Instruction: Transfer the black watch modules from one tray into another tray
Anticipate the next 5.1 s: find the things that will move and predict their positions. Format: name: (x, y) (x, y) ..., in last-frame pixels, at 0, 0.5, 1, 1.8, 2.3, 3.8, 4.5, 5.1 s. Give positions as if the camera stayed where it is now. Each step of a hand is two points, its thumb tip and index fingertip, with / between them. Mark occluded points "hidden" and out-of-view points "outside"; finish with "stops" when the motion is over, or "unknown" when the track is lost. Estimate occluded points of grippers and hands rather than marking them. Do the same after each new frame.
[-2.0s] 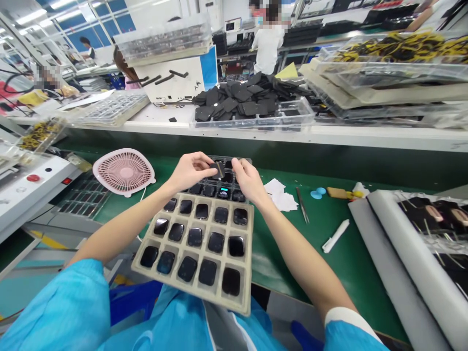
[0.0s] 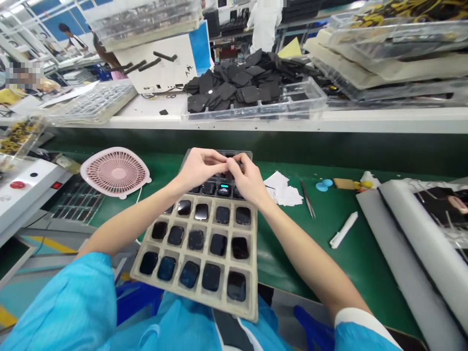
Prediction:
clear plastic tray of watch modules: (217, 177) (217, 177) (217, 177) (217, 177) (217, 177) (214, 172) (205, 162) (199, 235)
black watch module: (227, 164) (208, 153) (188, 153) (192, 156) (192, 156) (192, 156) (184, 145) (171, 197)
left hand: (234, 165)/(227, 163) (207, 150)/(205, 148) (189, 152)/(189, 152) (172, 159)/(177, 162) (173, 159)/(178, 162) (180, 171)/(183, 174) (168, 162)/(171, 168) (146, 223)/(150, 228)
right hand: (228, 158)/(233, 169) (268, 136)/(265, 160) (292, 116)/(281, 157) outside unknown

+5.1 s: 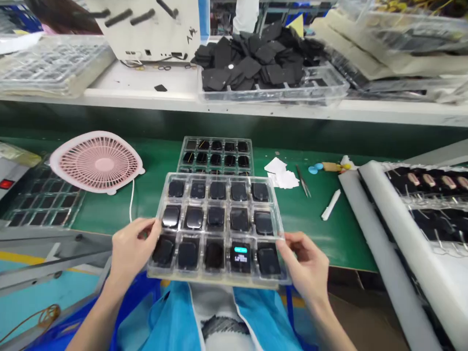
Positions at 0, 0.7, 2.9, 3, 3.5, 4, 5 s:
black watch module: (176, 188) (172, 198) hidden hidden hidden hidden hidden
black watch module: (242, 146) (242, 146) (255, 132) (248, 139) (251, 143) stops
black watch module: (244, 161) (244, 161) (244, 161) (244, 161) (244, 161) (244, 157) (254, 134)
left hand: (158, 220)/(161, 224) (158, 225)/(155, 222) (251, 134)/(252, 133) (245, 136)/(247, 134) (242, 147)/(242, 143) (242, 159)/(239, 157) (250, 134)/(245, 133)
right hand: (279, 239)/(280, 241) (288, 227)/(287, 223) (267, 117)/(261, 130) (274, 122)/(270, 131) (283, 110)/(281, 123) unknown

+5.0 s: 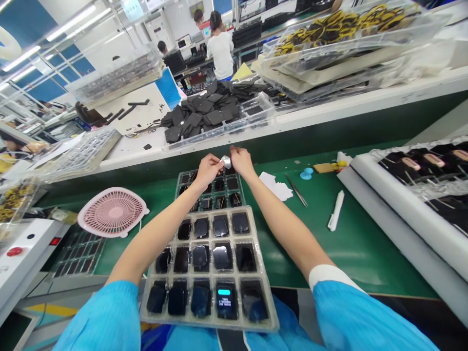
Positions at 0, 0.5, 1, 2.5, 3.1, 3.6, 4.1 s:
black watch module: (226, 162) (231, 180) hidden (232, 183) stops
black watch module: (221, 202) (221, 202) hidden hidden (218, 198) (208, 171) (217, 184)
left hand: (224, 162)/(219, 163) (228, 185)/(230, 181) (233, 202)/(232, 196) (232, 197)/(236, 197) (219, 206)/(221, 200) (213, 168)/(206, 168) (215, 183)/(212, 182)

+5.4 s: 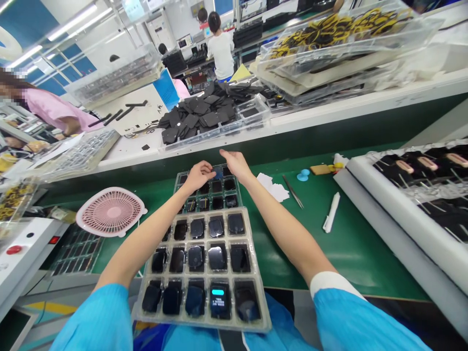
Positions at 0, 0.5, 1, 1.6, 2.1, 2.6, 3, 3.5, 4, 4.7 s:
black watch module: (217, 174) (219, 165) (216, 184) stops
black watch module: (216, 172) (216, 172) (216, 172) (214, 173) (217, 161) (214, 163) (214, 173) stops
black watch module: hidden hidden hidden hidden hidden hidden hidden (204, 174) (217, 162) (204, 174)
left hand: (217, 174)/(212, 171) (222, 164)/(213, 162) (214, 186)/(215, 186) (214, 173)/(214, 171) (217, 162)/(213, 160) (213, 164)/(210, 163) (209, 171)/(207, 170) (203, 175)/(202, 171) (223, 165)/(217, 162) (202, 176)/(202, 173)

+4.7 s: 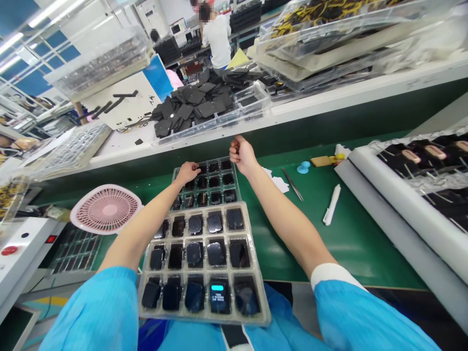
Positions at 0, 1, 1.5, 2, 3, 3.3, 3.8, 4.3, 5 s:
black watch module: (202, 182) (201, 182) (211, 163) (201, 183) stops
black watch module: (203, 199) (203, 199) (203, 199) (203, 199) (201, 198) (202, 172) (203, 181) (202, 201) (202, 201)
left hand: (200, 170)/(199, 168) (201, 183)/(199, 180) (214, 164)/(205, 163) (201, 185)/(201, 182) (201, 196)/(199, 193) (205, 172)/(199, 170) (206, 180)/(201, 178) (196, 195)/(194, 196) (188, 199)/(184, 196)
right hand: (234, 134)/(235, 144) (208, 152)/(222, 162) (211, 148)/(216, 164) (228, 129)/(235, 148) unknown

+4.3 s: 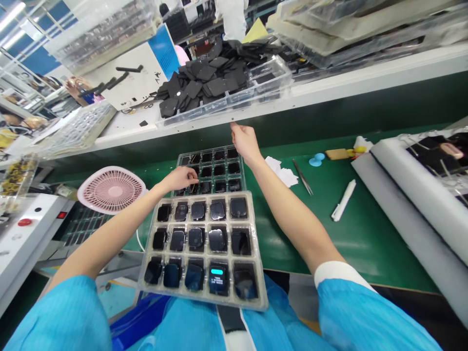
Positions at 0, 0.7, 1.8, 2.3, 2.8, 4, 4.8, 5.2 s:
black watch module: (195, 159) (195, 159) (195, 159) (195, 159) (195, 159) (195, 159) (194, 157) (203, 150)
left hand: (199, 182)/(197, 182) (191, 185)/(187, 182) (192, 188)/(191, 185) (193, 172)/(193, 170) (193, 173)/(190, 169) (192, 173)/(190, 171) (195, 159)/(196, 155) (207, 154)/(203, 143)
right hand: (224, 118)/(230, 136) (212, 136)/(223, 152) (228, 117)/(237, 137) (219, 123)/(231, 142) (207, 140)/(226, 151) (232, 113)/(241, 134) (223, 120)/(234, 140) (202, 143)/(215, 156)

